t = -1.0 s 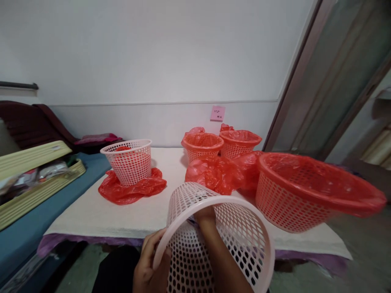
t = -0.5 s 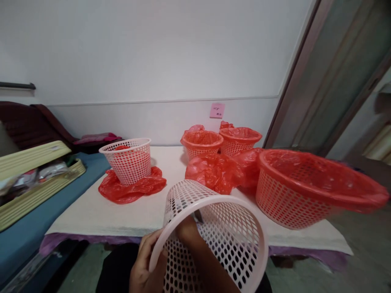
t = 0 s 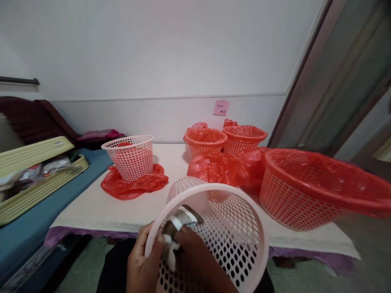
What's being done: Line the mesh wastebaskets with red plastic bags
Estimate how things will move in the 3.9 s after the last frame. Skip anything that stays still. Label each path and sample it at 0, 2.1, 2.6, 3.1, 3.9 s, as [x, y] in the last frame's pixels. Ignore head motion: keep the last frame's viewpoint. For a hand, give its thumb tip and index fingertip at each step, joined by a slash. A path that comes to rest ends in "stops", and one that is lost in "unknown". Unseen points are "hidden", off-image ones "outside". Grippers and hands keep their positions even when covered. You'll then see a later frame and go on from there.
pale pink mesh wastebasket: [206, 234] hidden hidden hidden [189, 226]
brown and white striped cloth: [178, 230] [162, 233] [172, 227] [170, 224] [184, 242]
right hand: [179, 244]/[174, 243] [161, 264]/[155, 249] [166, 230]/[161, 217] [168, 231]/[165, 221] [180, 261]/[184, 266]

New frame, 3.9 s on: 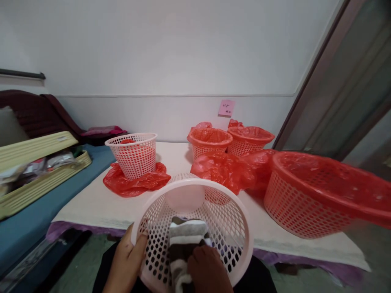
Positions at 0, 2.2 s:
left hand: [146, 229]/[148, 219] [153, 252]/[152, 241]
right hand: [181, 264]/[185, 269] [194, 261]/[192, 265]

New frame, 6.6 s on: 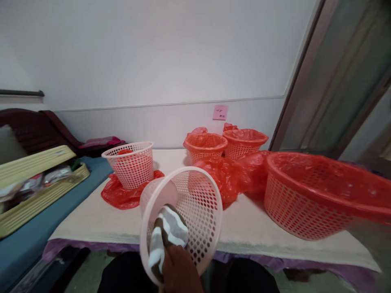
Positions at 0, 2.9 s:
right hand: [163, 268]/[158, 250] [174, 253]/[169, 245]

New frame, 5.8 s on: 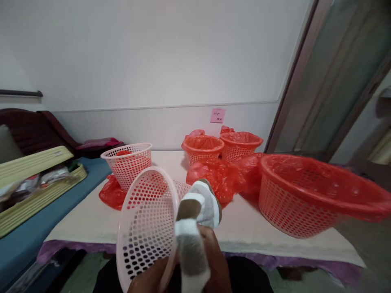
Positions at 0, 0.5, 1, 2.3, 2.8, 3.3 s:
pale pink mesh wastebasket: hidden hidden [159, 224] [168, 218] [168, 216] [167, 214]
brown and white striped cloth: hidden [210, 219] [180, 225] [202, 221] [212, 211] [159, 230]

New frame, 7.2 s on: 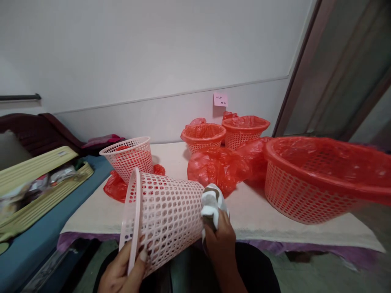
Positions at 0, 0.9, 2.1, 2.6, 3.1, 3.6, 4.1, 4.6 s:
pale pink mesh wastebasket: [160, 216] [163, 215] [164, 203] [163, 203] [163, 203] [169, 208] [168, 228] [173, 211]
brown and white striped cloth: [213, 207] [195, 232] [161, 228] [172, 234] [164, 233] [166, 229] [197, 209] [179, 229]
left hand: [148, 247]/[149, 232] [184, 280]/[173, 225] [146, 248]/[143, 224] [150, 235]/[157, 216] [133, 225]/[141, 232] [132, 232]/[136, 230] [142, 221]/[151, 209] [150, 205]/[152, 192]
right hand: [206, 219]/[207, 216] [203, 235]/[193, 216] [154, 274]/[150, 235] [191, 224]/[186, 217] [183, 235]/[182, 223] [149, 252]/[150, 234] [184, 230]/[189, 205] [178, 251]/[173, 234]

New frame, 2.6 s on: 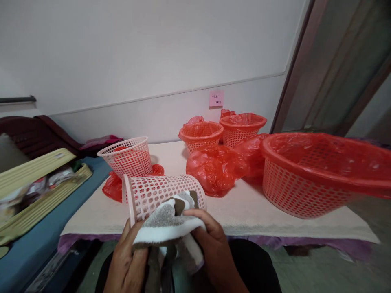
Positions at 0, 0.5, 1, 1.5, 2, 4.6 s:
pale pink mesh wastebasket: [161, 202] [162, 202] [168, 207] [166, 226] [171, 209] [159, 217]
brown and white striped cloth: [170, 232] [162, 232] [165, 227] [195, 207] [177, 227] hidden
left hand: [148, 234]/[155, 215] [131, 224]/[140, 231] [131, 232]/[135, 229] [140, 220]/[150, 209] [147, 204]/[149, 191] [145, 217]/[153, 216]
right hand: [189, 222]/[184, 215] [181, 233]/[178, 221] [148, 251]/[149, 233] [182, 228]/[187, 203] [177, 249]/[172, 233] unknown

